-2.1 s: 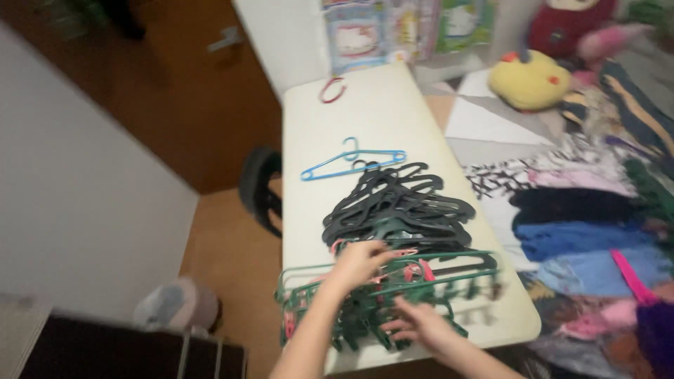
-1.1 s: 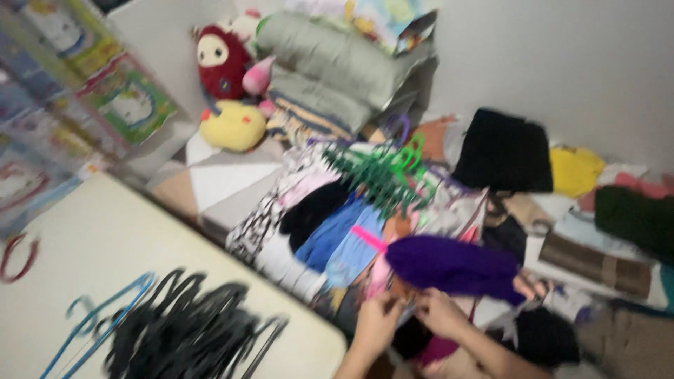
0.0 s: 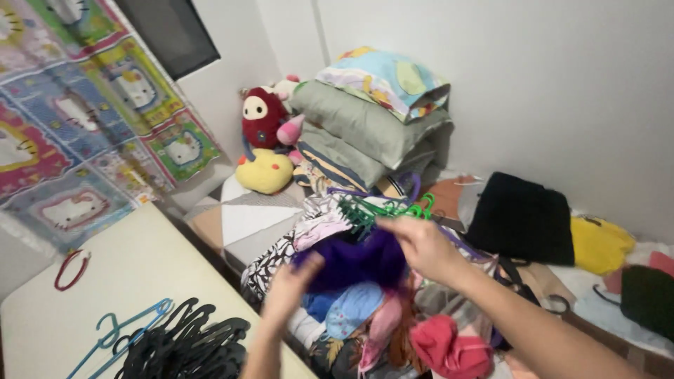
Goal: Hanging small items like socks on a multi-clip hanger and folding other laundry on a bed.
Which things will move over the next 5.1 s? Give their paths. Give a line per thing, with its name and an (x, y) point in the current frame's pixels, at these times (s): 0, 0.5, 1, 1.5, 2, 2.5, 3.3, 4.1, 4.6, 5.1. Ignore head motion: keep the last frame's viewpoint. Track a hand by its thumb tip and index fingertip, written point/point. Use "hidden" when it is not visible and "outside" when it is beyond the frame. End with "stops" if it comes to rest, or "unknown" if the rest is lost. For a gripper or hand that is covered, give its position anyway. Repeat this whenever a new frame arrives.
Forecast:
purple washcloth: (353, 263) (336, 328) (334, 216) (332, 217) (359, 213) (421, 247) (535, 282) (570, 294) (574, 289) (574, 289)
coral red washcloth: (451, 345) (451, 345) (451, 345) (451, 345) (451, 345) (451, 345) (451, 345) (450, 345) (449, 345) (408, 318)
left hand: (317, 260)/(318, 266) (274, 317)/(290, 318) (286, 206)/(300, 201) (261, 234)/(250, 217) (285, 196)/(283, 187) (402, 199)/(396, 188) (510, 258)/(517, 251) (477, 284)/(480, 280) (392, 313)/(394, 316) (410, 326)/(418, 317)
right hand: (398, 234)/(379, 220) (382, 274)/(364, 267) (392, 183)/(387, 165) (468, 189)/(485, 184) (524, 199)/(567, 205) (441, 196)/(467, 180) (534, 288)/(526, 287) (572, 307)/(572, 315) (441, 335)/(440, 327) (419, 294)/(421, 293)

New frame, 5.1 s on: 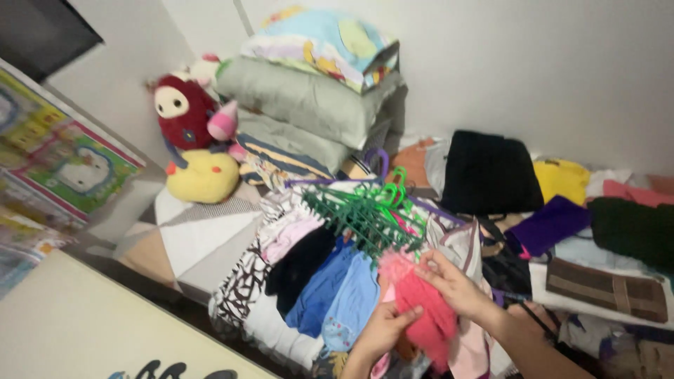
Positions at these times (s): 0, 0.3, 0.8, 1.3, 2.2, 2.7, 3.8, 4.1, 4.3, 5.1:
coral red washcloth: (423, 308) (355, 337) (300, 327) (347, 268) (554, 289) (557, 234) (576, 232) stops
pale pink washcloth: (472, 353) (472, 353) (472, 353) (472, 353) (472, 353) hidden (476, 308) (489, 272) (496, 317) outside
white handkerchief with maroon border: (458, 247) (458, 247) (458, 247) (458, 247) (458, 247) (458, 247) (429, 233) (406, 243) stops
left hand: (421, 311)/(425, 297) (310, 299)/(313, 289) (246, 297)/(260, 288) (291, 282)/(292, 278) (531, 258)/(552, 261) (562, 208)/(553, 209) (411, 250)/(400, 237) (443, 267)/(450, 263) (430, 270)/(433, 257) (231, 315)/(248, 309)
right hand: (421, 273)/(420, 271) (382, 315)/(366, 281) (345, 231)/(331, 222) (404, 231)/(406, 218) (557, 247)/(519, 221) (576, 242)/(560, 214) (466, 295)/(473, 283) (496, 279)/(488, 253) (540, 286)/(514, 255) (334, 352)/(304, 309)

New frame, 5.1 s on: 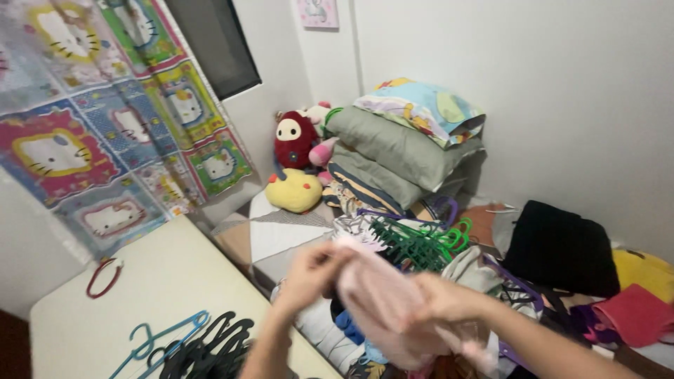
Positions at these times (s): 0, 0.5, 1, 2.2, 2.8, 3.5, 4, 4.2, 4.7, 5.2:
pale pink washcloth: (392, 307) (419, 358) (432, 302) (446, 334) (439, 331) (452, 322) (447, 318) (451, 315) (476, 312) (530, 336)
left hand: (346, 256)/(353, 259) (343, 332)/(340, 336) (345, 307)/(347, 316) (416, 378)/(390, 365) outside (394, 316)/(397, 317) (402, 323)/(388, 313) (412, 315)/(418, 313) (476, 308)/(457, 294) (536, 322)/(529, 312)
right hand: (404, 305)/(388, 271) (469, 327)/(467, 326) (526, 285)/(518, 283) (503, 352)/(504, 351) (499, 369)/(496, 368) (513, 291)/(510, 292) (486, 292)/(495, 279) (445, 315)/(446, 290) (494, 312)/(490, 312) (549, 334)/(550, 327)

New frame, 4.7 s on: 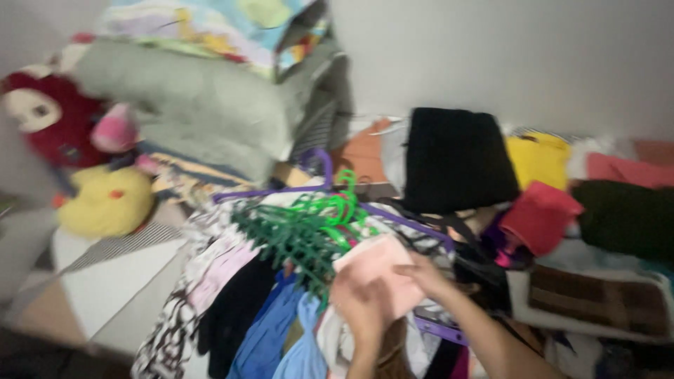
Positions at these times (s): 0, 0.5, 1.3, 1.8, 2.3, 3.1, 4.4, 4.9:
pale pink washcloth: (379, 274) (438, 282) (621, 304) (647, 257) (647, 257) (647, 257) hidden hidden
white handkerchief with maroon border: (335, 337) (335, 337) (335, 337) (335, 337) (412, 272) hidden (66, 362) outside
dark brown striped folded handkerchief: (598, 300) (598, 300) (646, 255) (642, 286) (623, 302) stops
tan plaid handkerchief: (395, 353) (395, 353) (395, 353) (412, 303) (414, 355) stops
left hand: (376, 280)/(350, 271) (440, 274)/(431, 258) (608, 269)/(608, 268) (524, 284)/(520, 275) (398, 308)/(397, 299) (302, 348)/(305, 359) outside (114, 360)/(129, 347)
right hand: (398, 262)/(395, 259) (454, 266)/(455, 254) (667, 276)/(666, 263) (613, 313)/(609, 283) (423, 242)/(420, 241) (390, 375)/(423, 342) (335, 245)/(334, 239) (412, 179)/(391, 181)

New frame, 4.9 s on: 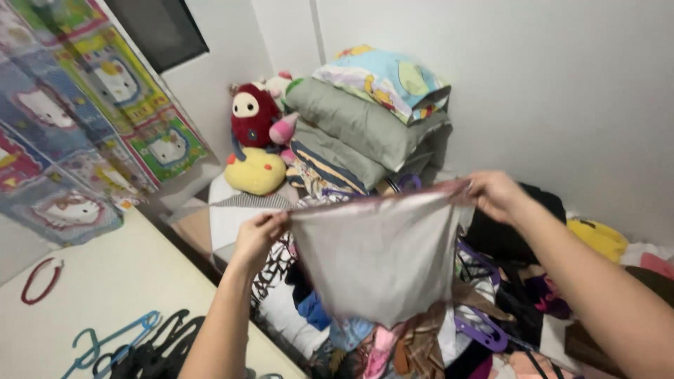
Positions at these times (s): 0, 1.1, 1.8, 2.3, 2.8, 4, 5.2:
white handkerchief with maroon border: (381, 256) (399, 328) (397, 319) (390, 306) (403, 258) (389, 303) (404, 304)
left hand: (282, 219)/(287, 219) (341, 341)/(339, 343) (343, 320)/(347, 321) (322, 304)/(325, 304) (323, 271)/(320, 278) (331, 325)/(332, 309) (415, 279)/(414, 263)
right hand: (468, 187)/(454, 185) (432, 272)/(434, 272) (429, 267)/(430, 264) (441, 253)/(440, 255) (474, 218)/(470, 219) (431, 267)/(434, 263) (421, 324)/(428, 314)

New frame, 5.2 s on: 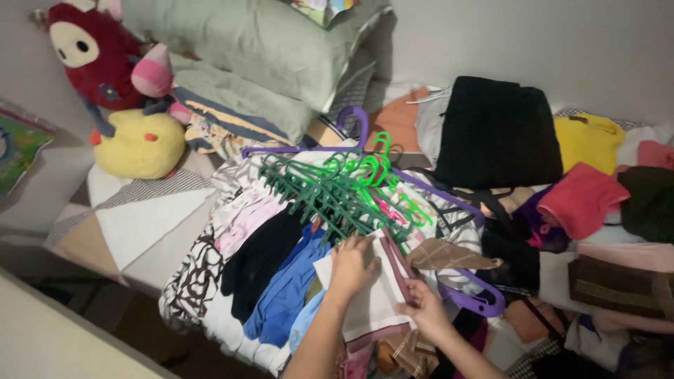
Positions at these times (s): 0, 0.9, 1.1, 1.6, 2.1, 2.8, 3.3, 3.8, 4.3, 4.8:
white handkerchief with maroon border: (369, 292) (392, 273) (380, 276) (365, 311) (364, 307) (642, 283) outside stops
tan plaid handkerchief: (432, 258) (432, 258) (432, 258) (432, 258) (432, 258) (432, 258) (454, 282) (416, 327) (412, 306) outside
left hand: (376, 259)/(371, 236) (359, 247)/(348, 240) (340, 312)/(341, 291) (333, 301)/(337, 299) (334, 302)/(329, 290) (586, 257)/(581, 259) (446, 297)/(443, 283) (397, 305)/(399, 308) (410, 317)/(380, 270) outside
right hand: (394, 303)/(401, 282) (429, 281)/(431, 269) (433, 320)/(420, 295) (405, 302)/(406, 294) (397, 291)/(405, 284) outside (491, 309)/(489, 305) (427, 318)/(434, 305) (427, 302)/(433, 311) outside

